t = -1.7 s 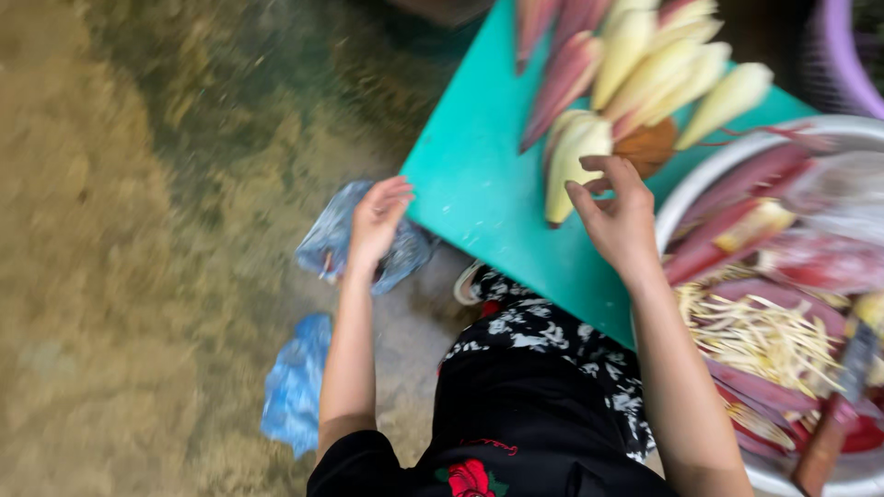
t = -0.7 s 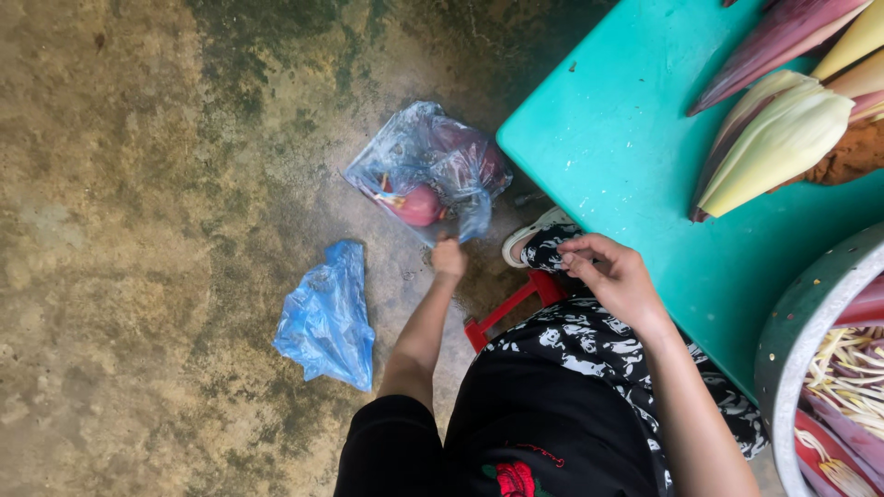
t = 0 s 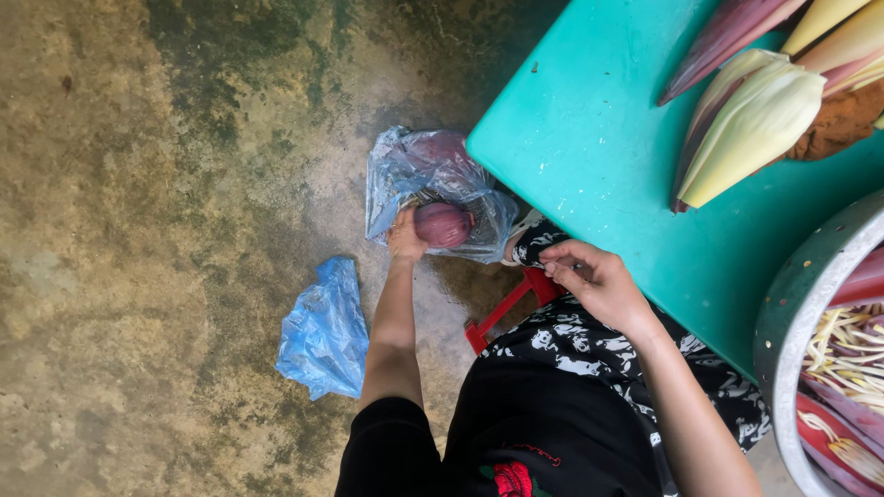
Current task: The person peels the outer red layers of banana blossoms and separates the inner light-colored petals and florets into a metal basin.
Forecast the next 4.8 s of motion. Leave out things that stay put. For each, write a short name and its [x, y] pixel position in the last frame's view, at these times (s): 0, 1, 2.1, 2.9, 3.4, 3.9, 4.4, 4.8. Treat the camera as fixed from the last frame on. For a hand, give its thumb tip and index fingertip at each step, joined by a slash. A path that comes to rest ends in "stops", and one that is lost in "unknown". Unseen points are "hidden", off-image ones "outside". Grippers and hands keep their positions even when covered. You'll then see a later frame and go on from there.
large purple banana blossom: [442, 225] [479, 255] outside outside outside outside stops
left hand: [425, 241]/[413, 199] [457, 283]/[437, 224] outside outside outside outside outside outside
right hand: [553, 268]/[544, 258] [597, 321]/[589, 308] outside outside outside outside outside outside

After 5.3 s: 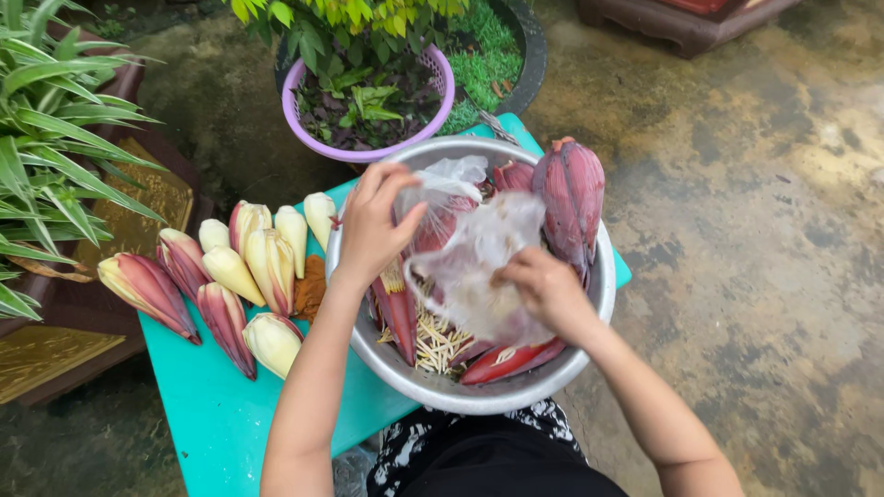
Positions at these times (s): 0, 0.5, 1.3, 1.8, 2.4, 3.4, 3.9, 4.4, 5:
red banana blossom: [439, 225] [432, 207] [438, 255] [432, 266] [444, 251] [445, 259] [445, 263] [375, 272] [344, 233]
clear plastic bag with brown residue: [483, 269] [570, 207] [435, 173] stops
clear plastic bag: [442, 197] [438, 167] [452, 227] [451, 238] [459, 239] [464, 220] [417, 246] [444, 267] [433, 237]
left hand: [419, 204]/[412, 186] [433, 123]/[441, 115] [458, 233]/[454, 197] [399, 250]/[398, 246] [470, 301]/[481, 278] [497, 242]/[495, 234] [477, 274]/[461, 243] [356, 267]/[345, 247] [289, 222]/[291, 215]
right hand: [517, 285]/[495, 280] [585, 226]/[567, 215] [509, 218]/[503, 210] [511, 246]/[505, 238] [471, 292]/[459, 278] [506, 198]/[495, 190] [474, 221]/[464, 211] [483, 235]/[468, 219] [480, 240]/[472, 228]

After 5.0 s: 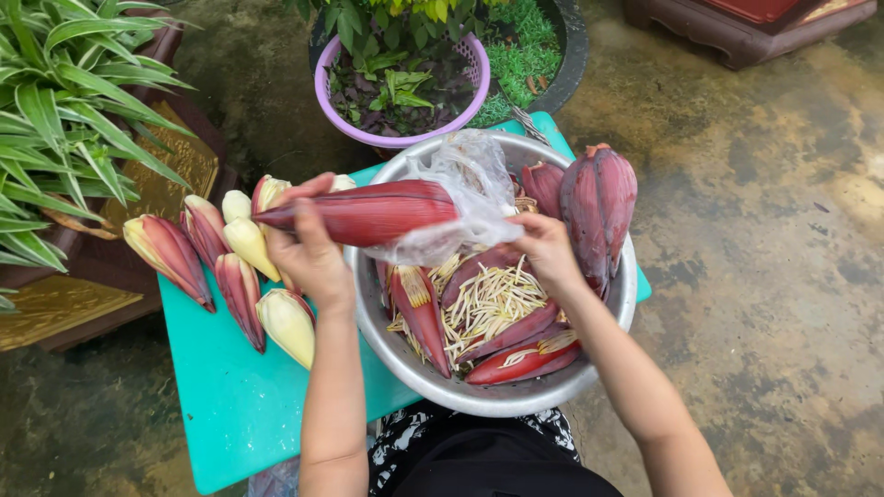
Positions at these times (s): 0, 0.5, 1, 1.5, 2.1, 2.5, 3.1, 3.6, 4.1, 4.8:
red banana blossom: [366, 215] [350, 235] [406, 266] [439, 236] [422, 261] [422, 261] [422, 261] [450, 236] [455, 237] [462, 225]
clear plastic bag with brown residue: [463, 159] [449, 171] [494, 140] [525, 181] [519, 243] [511, 267] [502, 221] [480, 162] [496, 169] [496, 169]
clear plastic bag: [456, 225] [476, 152] [504, 110] [536, 133] [543, 263] [517, 275] [507, 225] [484, 165] [503, 173] [503, 173]
wooden-handled knife: [565, 285] [565, 285] [565, 285] [565, 285] [565, 285] [565, 285] [565, 285] [565, 285] [565, 285] [602, 284]
left hand: [311, 199]/[314, 192] [270, 236]/[280, 227] [387, 279]/[369, 260] [407, 272]/[397, 246] [514, 271]/[517, 202] [484, 261]/[507, 241] [480, 251]/[462, 215] [445, 261]/[438, 240] [475, 262]/[442, 211] [475, 240]/[491, 196]
right hand: [504, 234]/[498, 220] [514, 164]/[512, 121] [524, 153]/[523, 143] [547, 178]/[543, 168] [546, 230]/[529, 224] [530, 286]/[513, 232] [527, 236]/[519, 199] [506, 172]/[486, 164] [526, 215]/[522, 184] [577, 322]/[582, 293]

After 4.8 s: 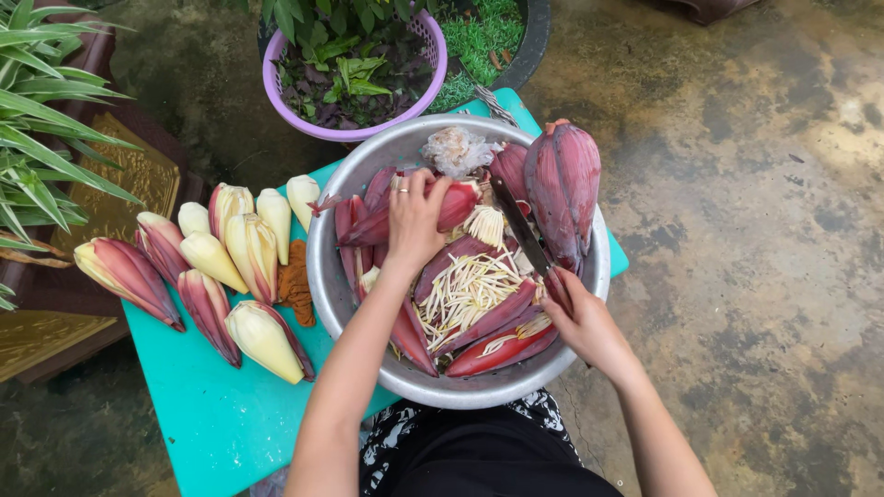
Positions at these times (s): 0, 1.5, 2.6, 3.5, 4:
red banana blossom: [421, 214] [438, 220] [434, 258] [444, 246] [457, 250]
wooden-handled knife: [540, 264] [491, 241] hidden hidden hidden
left hand: [439, 227]/[449, 181] [448, 236]/[434, 186] [442, 285]/[412, 227] [453, 281]/[408, 211] [451, 276]/[426, 196]
right hand: [544, 300]/[547, 269] [503, 272]/[504, 258] [472, 265]/[464, 214] [457, 299]/[463, 240] [477, 292]/[476, 243]

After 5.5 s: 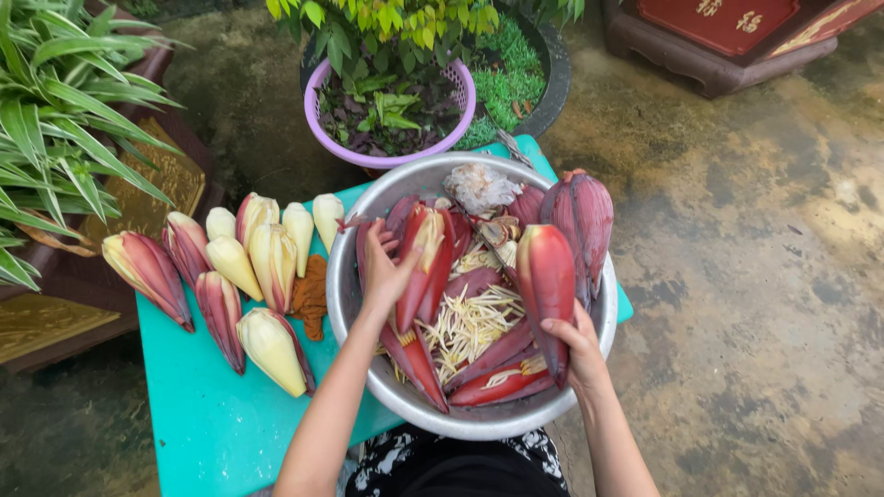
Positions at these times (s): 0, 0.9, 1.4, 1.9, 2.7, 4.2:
red banana blossom: [547, 290] [453, 277] [455, 271] [455, 270] [466, 264] [448, 290]
wooden-handled knife: hidden [512, 263] [537, 301] [510, 277] hidden [546, 290]
red bract with florets: [420, 262] [431, 235] stops
left hand: [418, 249]/[380, 220] [450, 306]/[446, 257] [457, 299]/[446, 251] [454, 298]/[443, 252] [418, 261]/[465, 242] [484, 247]/[471, 226]
right hand: [547, 324]/[543, 295] [531, 297]/[532, 279] [552, 350]/[561, 324] [515, 313]/[525, 300] [474, 308]/[496, 251] [541, 304]/[531, 296]

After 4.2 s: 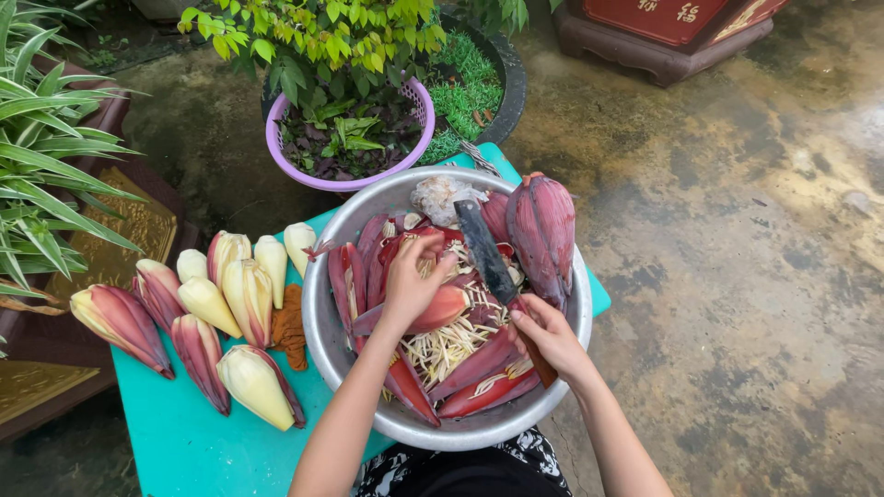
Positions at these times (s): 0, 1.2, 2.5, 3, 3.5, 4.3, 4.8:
red banana blossom: [425, 309] [415, 308] [434, 281] [435, 299] [459, 312] [401, 319] [391, 319]
wooden-handled knife: [511, 301] [498, 320] [500, 289] [485, 272] stops
red bract with florets: [423, 260] [408, 284] stops
pink-red bract: hidden hidden hidden hidden hidden [475, 280] [499, 213]
left hand: [456, 262]/[441, 243] [452, 342]/[434, 263] [457, 304]/[432, 254] [459, 327]/[430, 265] [485, 334]/[449, 280] [407, 339]/[393, 283] [403, 331]/[361, 281]
right hand: [517, 312]/[508, 306] [501, 339]/[496, 331] [504, 321]/[502, 306] [463, 324]/[462, 278] [479, 318]/[467, 276] [489, 283]/[487, 246] [514, 214]/[523, 181]

